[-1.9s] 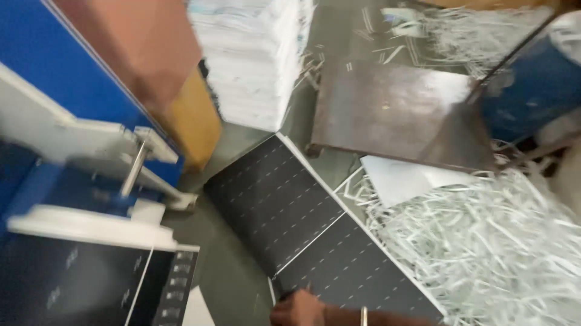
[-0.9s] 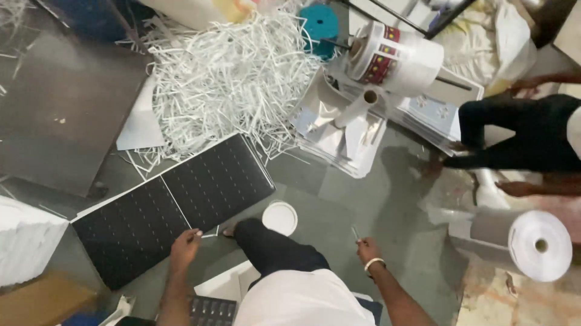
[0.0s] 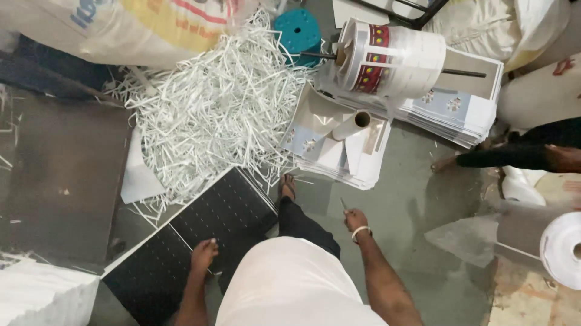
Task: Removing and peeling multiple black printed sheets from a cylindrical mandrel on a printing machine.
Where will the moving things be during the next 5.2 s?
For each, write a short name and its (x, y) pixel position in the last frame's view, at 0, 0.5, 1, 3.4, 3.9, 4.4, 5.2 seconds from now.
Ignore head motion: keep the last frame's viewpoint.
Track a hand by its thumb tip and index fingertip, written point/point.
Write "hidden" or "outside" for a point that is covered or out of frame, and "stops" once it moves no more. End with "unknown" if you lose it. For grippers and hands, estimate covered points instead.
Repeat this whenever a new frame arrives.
thin steel knife: (345, 206) (356, 131) (436, 78) hidden outside outside outside
white and maroon printed roll on a metal rod: (392, 61) (392, 61) (392, 61) outside outside outside outside
left hand: (216, 238)/(217, 240) (257, 107)/(257, 106) (353, 39)/(359, 33) unknown
right hand: (345, 214)/(346, 216) (357, 134)/(357, 137) (431, 78)/(436, 77) (488, 55)/(486, 61) (497, 42)/(494, 42) (483, 33)/(478, 32) (489, 8)/(482, 11)

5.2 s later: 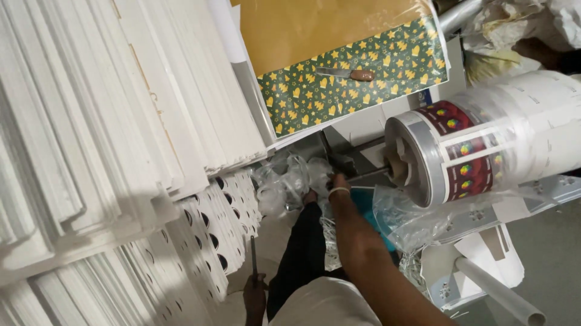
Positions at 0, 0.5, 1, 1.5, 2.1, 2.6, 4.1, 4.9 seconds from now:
thin steel knife: (253, 259) (251, 264) (252, 273) (294, 182) (503, 180) (507, 258) outside outside
white and maroon printed roll on a metal rod: (490, 140) (468, 129) (442, 145) (385, 89) (385, 89) hidden hidden hidden
left hand: (260, 277)/(263, 275) (259, 280)/(263, 280) (252, 290)/(254, 303) (287, 195)/(276, 200) (494, 182)/(474, 181) (503, 249)/(489, 244) outside outside
right hand: (331, 173)/(329, 178) (332, 167)/(329, 171) (327, 251)/(329, 245) outside outside outside outside outside

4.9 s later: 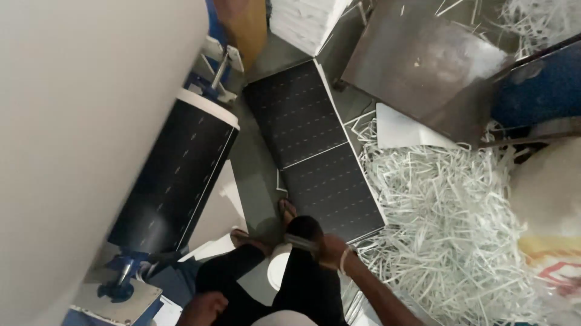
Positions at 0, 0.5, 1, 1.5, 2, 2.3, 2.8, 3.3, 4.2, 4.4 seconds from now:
thin steel knife: (302, 243) (313, 186) (320, 182) (335, 219) (357, 234) (365, 219) (336, 209) (293, 195) (265, 201) (263, 196)
roll of black printed sheets on a mandrel: (177, 177) (177, 177) (177, 177) (177, 177) (177, 177) (177, 177) (177, 177) (187, 141) (195, 157) (191, 143)
left hand: (236, 318)/(237, 311) (284, 243)/(281, 238) (278, 229)/(274, 219) (256, 224)/(251, 215) (248, 227)/(244, 219) (243, 236)/(237, 229) (248, 236)/(245, 229) (160, 219)/(149, 215) (225, 239)/(195, 235) (222, 234)/(209, 229)
right hand: (316, 261)/(317, 256) (310, 192)/(306, 190) (320, 187)/(314, 183) (336, 222)/(336, 222) (356, 237)/(358, 230) (364, 222)/(364, 219) (360, 218)/(362, 216) (295, 202)/(295, 200) (264, 205)/(266, 201) (263, 201)/(266, 198)

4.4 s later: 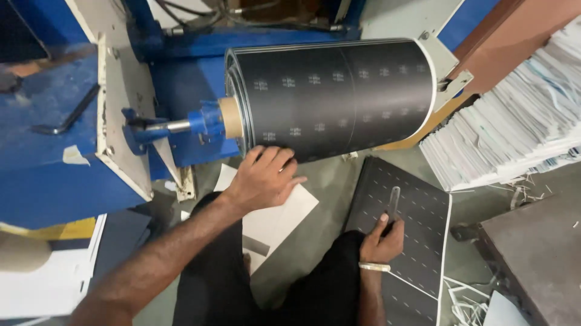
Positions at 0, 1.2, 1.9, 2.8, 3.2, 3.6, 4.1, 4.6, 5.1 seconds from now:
thin steel knife: (392, 208) (314, 141) (398, 303) (295, 257) (305, 244) (310, 236) (341, 250) (413, 156) (301, 186)
roll of black printed sheets on a mandrel: (331, 100) (327, 125) (338, 130) (321, 129) (324, 124) (330, 122) (341, 120) (345, 126) (352, 130)
left hand: (299, 181)/(298, 148) (293, 100)/(280, 70) (293, 93)/(293, 77) (289, 161)/(288, 154) (281, 158)/(279, 155) (289, 157)/(283, 153) (306, 158)/(305, 155) (296, 150)/(302, 144) (308, 165)/(311, 146)
right hand: (385, 215)/(387, 218) (334, 150)/(334, 102) (373, 283)/(382, 287) (295, 267)/(305, 256) (313, 257)/(314, 253) (318, 252)/(321, 240) (351, 225)/(346, 226) (422, 148)/(415, 145) (299, 196)/(298, 190)

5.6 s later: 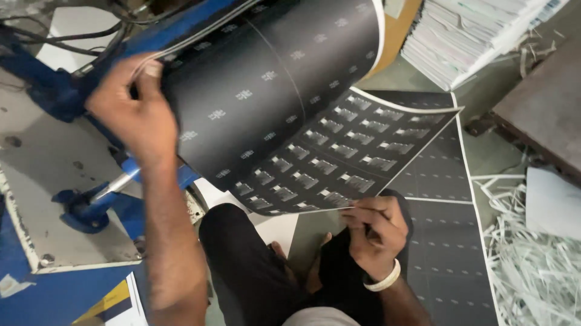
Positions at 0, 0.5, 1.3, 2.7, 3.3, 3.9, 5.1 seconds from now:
thin steel knife: (316, 132) (376, 104) (262, 156) (268, 162) (316, 217) (364, 111) hidden
roll of black printed sheets on a mandrel: (268, 91) (279, 100) (278, 91) (256, 86) (273, 84) stops
bunch of loose black printed sheets: (213, 23) (270, 66) (267, 63) (247, 52) (244, 17) (258, 56) (228, 8)
left hand: (159, 69)/(167, 59) (223, 139)/(234, 135) (212, 135)/(226, 129) (204, 133)/(205, 122) (160, 81)/(167, 66) (203, 141)/(220, 134) (132, 64)/(142, 60)
right hand: (350, 211)/(346, 209) (376, 107)/(368, 106) (280, 170)/(280, 165) (275, 169)/(266, 156) (333, 216)/(328, 213) (373, 88)/(366, 89) (343, 218)/(341, 217)

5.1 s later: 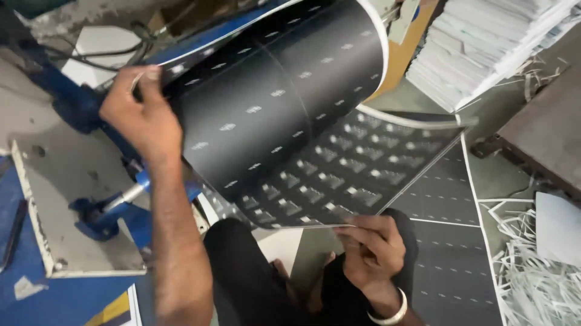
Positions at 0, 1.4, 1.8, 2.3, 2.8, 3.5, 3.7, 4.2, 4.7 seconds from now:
thin steel knife: hidden (277, 209) (328, 144) (380, 80) (272, 170) (371, 135) (369, 113) (245, 188) hidden
roll of black printed sheets on a mandrel: (277, 100) (281, 114) (284, 101) (268, 102) (273, 95) (264, 88) (265, 101) (262, 92) (276, 87)
bunch of loose black printed sheets: (241, 32) (262, 66) (259, 52) (260, 74) (264, 70) (255, 69) (256, 73) (252, 73) (220, 27)
left hand: (153, 81)/(161, 77) (204, 139)/(210, 130) (174, 109)/(180, 101) (211, 150)/(218, 141) (215, 143)/(223, 131) (212, 149)/(228, 134) (206, 142)/(217, 130) (225, 147)/(219, 130) (158, 77)/(162, 64)
right hand: (346, 227)/(344, 226) (308, 209)/(306, 207) (367, 188)/(370, 185) (384, 71)/(376, 73) (287, 175)/(286, 169) (367, 140)/(362, 142) (376, 91)/(369, 95) (250, 187)/(245, 181) (344, 224)/(344, 224)

